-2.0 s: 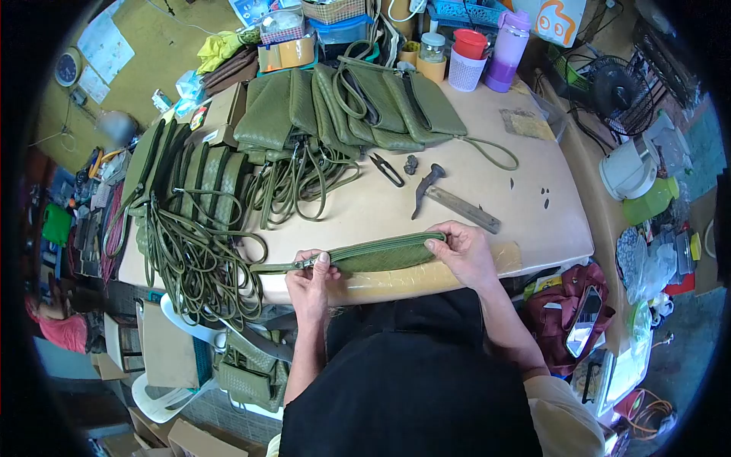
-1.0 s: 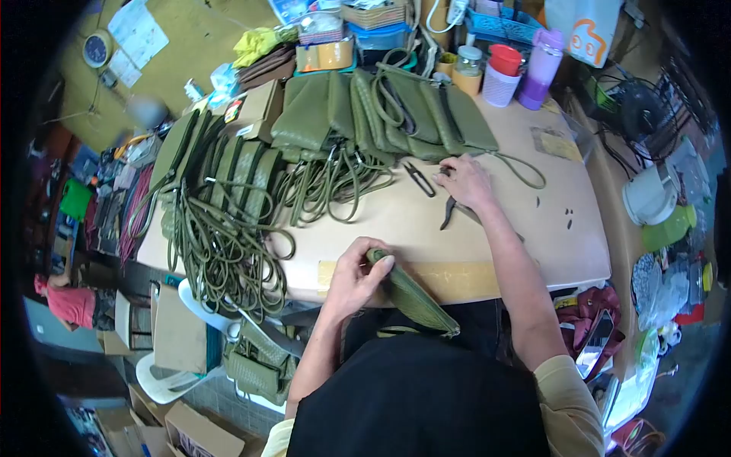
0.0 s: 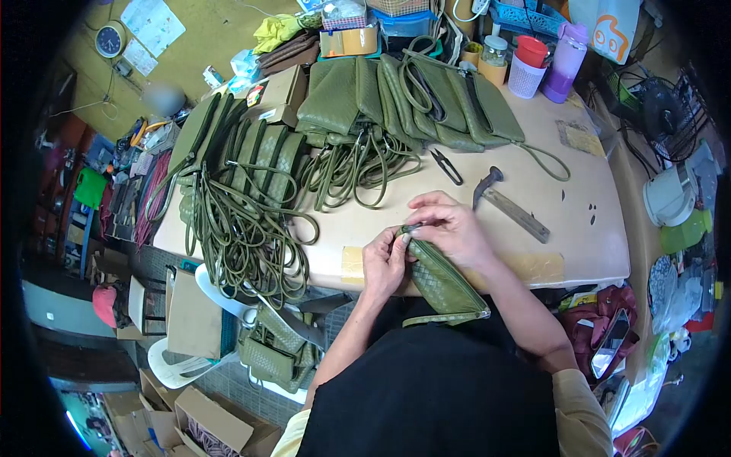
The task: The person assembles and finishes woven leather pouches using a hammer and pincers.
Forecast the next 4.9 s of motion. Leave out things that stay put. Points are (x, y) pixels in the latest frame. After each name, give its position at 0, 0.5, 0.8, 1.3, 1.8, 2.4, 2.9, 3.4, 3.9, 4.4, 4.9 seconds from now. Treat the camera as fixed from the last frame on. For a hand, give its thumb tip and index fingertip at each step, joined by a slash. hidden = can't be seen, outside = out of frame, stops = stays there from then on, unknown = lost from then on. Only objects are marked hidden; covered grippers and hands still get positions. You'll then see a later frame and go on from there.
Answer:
olive green woven leather pouch with wrist strap: (443, 280) (443, 276) (440, 276) (445, 276) (440, 278) (437, 254) (427, 254) (428, 255) (423, 249) (454, 246) (438, 255)
small dark rubber cleaning lump: (409, 227) (441, 216) (439, 224) (430, 217) (456, 172) (465, 162) (465, 162) (465, 162) (465, 162) (459, 160) (406, 230)
left hand: (406, 236)/(410, 231) (408, 238)/(412, 229) (404, 240)/(408, 230) (410, 234)/(415, 229) (410, 244)/(406, 233) (400, 245)/(398, 236) (402, 248)/(398, 250) (402, 252)/(398, 248) (396, 250)/(397, 246) (406, 246)/(411, 242) (410, 246)/(414, 241)
right hand: (419, 233)/(408, 219) (443, 229)/(438, 221) (442, 230)/(443, 228) (436, 229)/(442, 225) (460, 167)/(450, 162) (438, 229)/(440, 204) (438, 252)/(448, 245) (411, 234)/(417, 241) (434, 234)/(433, 231) (465, 164)/(460, 160) (419, 241)/(405, 231)

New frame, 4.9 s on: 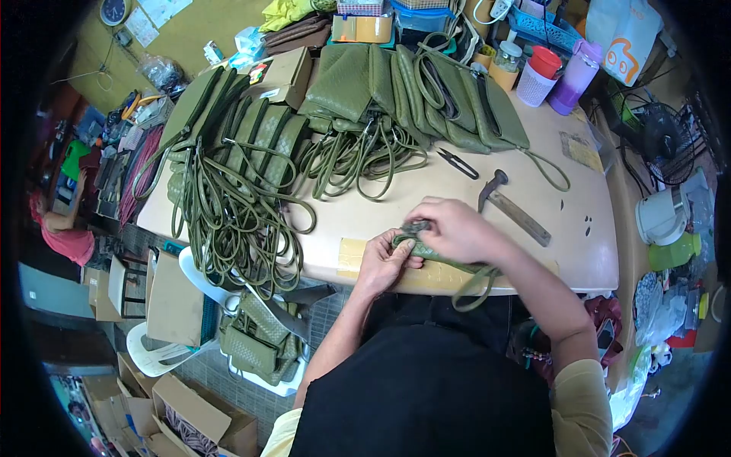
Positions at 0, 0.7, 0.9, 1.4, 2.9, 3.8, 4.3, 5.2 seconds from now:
olive green woven leather pouch with wrist strap: (440, 254) (442, 250) (448, 249) (446, 254) (456, 251) (426, 236) (429, 239) (430, 244)
small dark rubber cleaning lump: (416, 226) (440, 222) (436, 202) hidden (478, 213) (479, 240) (479, 254) (512, 225)
left hand: (412, 242)/(416, 237) (411, 243)/(414, 239) (411, 240)/(415, 238) (413, 240)/(416, 234) (412, 242)/(415, 238) (392, 250)/(391, 248) (406, 245)/(395, 245) (445, 275)/(456, 253)
right hand: (426, 238)/(412, 227) (441, 224)/(437, 221) (442, 209)/(434, 202) (420, 241)/(422, 231) (467, 226)/(469, 217) (461, 266)/(466, 245) (466, 265)/(467, 254) (506, 234)/(509, 228)

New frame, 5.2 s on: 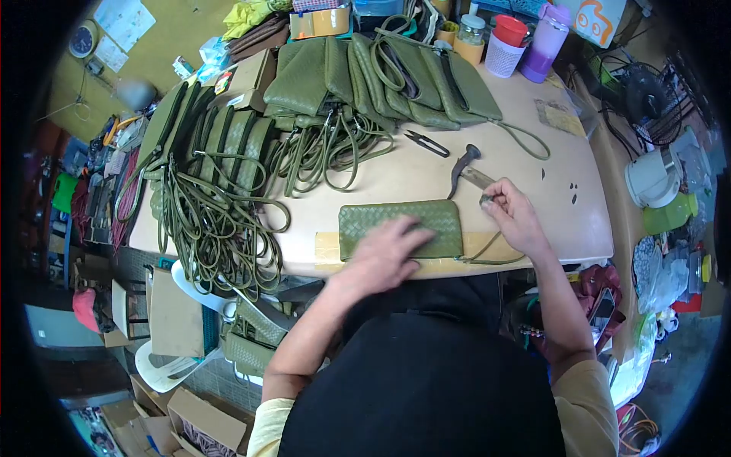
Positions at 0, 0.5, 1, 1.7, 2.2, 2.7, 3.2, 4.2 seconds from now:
olive green woven leather pouch with wrist strap: (401, 228) (424, 227) (419, 248) (420, 222) (415, 217) (397, 218) (427, 219) (430, 220)
small dark rubber cleaning lump: (487, 200) (561, 206) hidden hidden (471, 217) hidden hidden hidden
left hand: (420, 259)/(429, 235) (403, 192)/(418, 176) (350, 338)/(345, 331) (381, 252)/(376, 227) (377, 231)/(376, 223) (376, 230)/(372, 215) (378, 234)/(371, 206) (380, 238)/(371, 206)
right hand: (482, 209)/(485, 203) (538, 216)/(546, 190) (469, 281)/(463, 235) (458, 243)/(460, 232) (459, 228)/(463, 220) (417, 213)/(417, 207) (373, 235)/(364, 229) (376, 224)/(370, 219)

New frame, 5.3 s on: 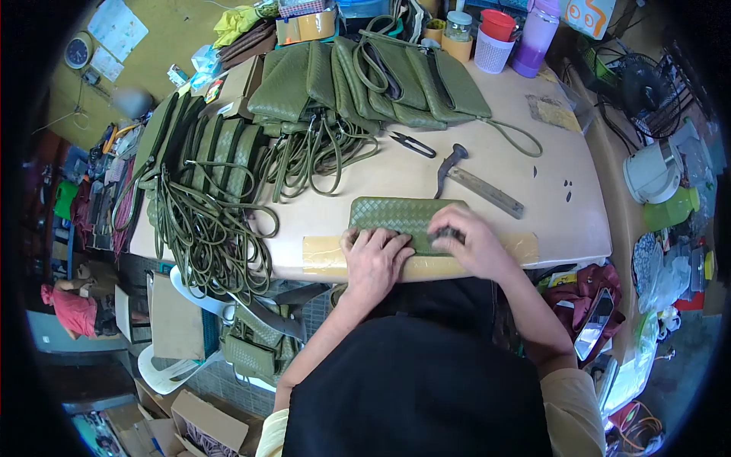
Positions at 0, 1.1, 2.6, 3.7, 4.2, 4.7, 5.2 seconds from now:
olive green woven leather pouch with wrist strap: (408, 223) (414, 219) (397, 223) (372, 203) (380, 231) (380, 229) (386, 232)
small dark rubber cleaning lump: (448, 234) hidden hidden (454, 214) (412, 229) (375, 241) hidden
left hand: (403, 246)/(405, 237) (409, 226)/(400, 226) (370, 239)/(360, 236) (375, 271)/(360, 244) (349, 255)/(348, 246) (348, 245)/(340, 227) (350, 246)/(339, 236)
right hand: (437, 244)/(436, 234) (487, 228)/(491, 225) (421, 236)/(426, 233) (439, 233)/(449, 216) (423, 240)/(433, 239) (374, 249)/(371, 235) (429, 245)/(433, 235)

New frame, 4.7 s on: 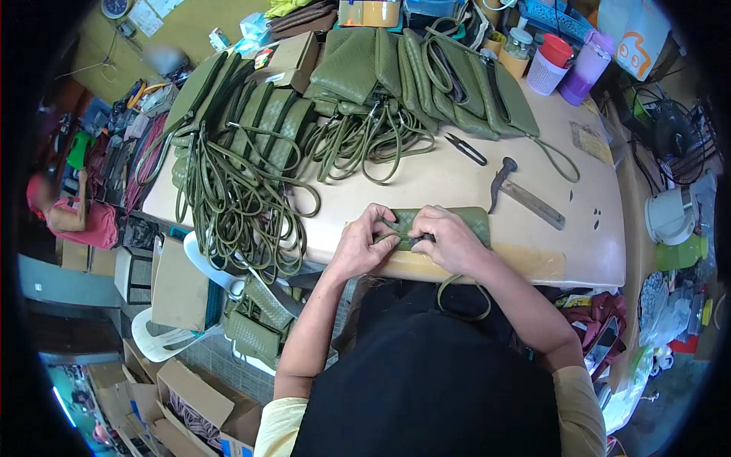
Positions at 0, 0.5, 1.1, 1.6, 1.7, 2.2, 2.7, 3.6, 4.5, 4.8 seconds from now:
olive green woven leather pouch with wrist strap: (434, 226) (436, 230) (431, 233) (429, 231) (432, 230) (440, 235) (420, 240) (457, 245) stops
small dark rubber cleaning lump: (426, 238) hidden hidden hidden hidden hidden (532, 152) stops
cobbler's hammer with wooden handle: (524, 199) (524, 199) (524, 199) (524, 199) (524, 199) (524, 199) (524, 199) (466, 196) (466, 213) (481, 218)
left hand: (394, 238)/(389, 218) (395, 239)/(386, 226) (381, 247)/(390, 233) (385, 246)/(389, 233) (387, 253)/(391, 237) (444, 261)/(450, 221) (396, 251)/(379, 210) (430, 247)/(435, 227) (427, 246)/(430, 231) (431, 246)/(438, 222)
right hand: (422, 245)/(422, 231) (472, 249)/(478, 240) (486, 227)/(493, 220) (396, 232)/(403, 222) (402, 242)/(405, 236) (527, 161)/(530, 138) (438, 260)/(460, 210) (477, 211)/(475, 175) (485, 231)/(453, 201) (498, 238)/(471, 208)

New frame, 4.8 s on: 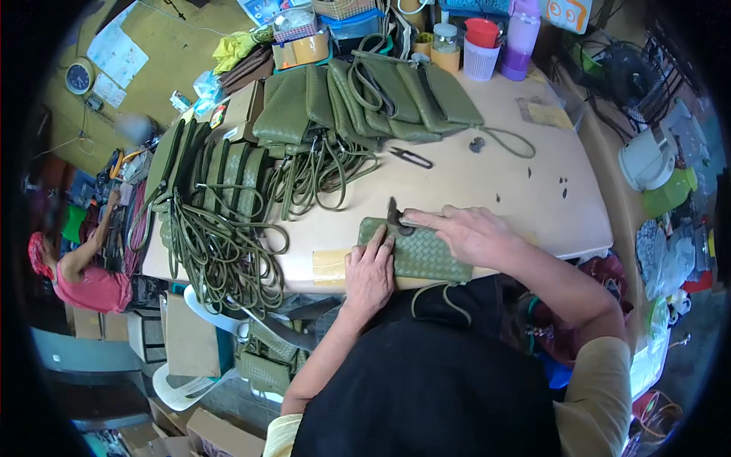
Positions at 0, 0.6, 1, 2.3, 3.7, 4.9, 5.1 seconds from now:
olive green woven leather pouch with wrist strap: (416, 250) (417, 248) (414, 250) (406, 242) (162, 165) stops
cobbler's hammer with wooden handle: (425, 221) (504, 231) (432, 224) (491, 182) stops
black thread snips: (411, 157) (411, 157) (411, 157) (411, 157) (411, 157) (405, 207) (458, 222)
left hand: (390, 256)/(392, 234) (389, 258)/(393, 224) (400, 277)/(402, 256) (363, 262)/(364, 245) (142, 195)/(128, 206) (447, 104)/(432, 92) (454, 105)/(433, 86)
right hand: (450, 234)/(414, 213) (516, 249)/(499, 218) (437, 234)/(412, 215) (436, 253)/(441, 198) (394, 246)/(391, 245) (417, 214)/(416, 205) (455, 225)/(458, 212)

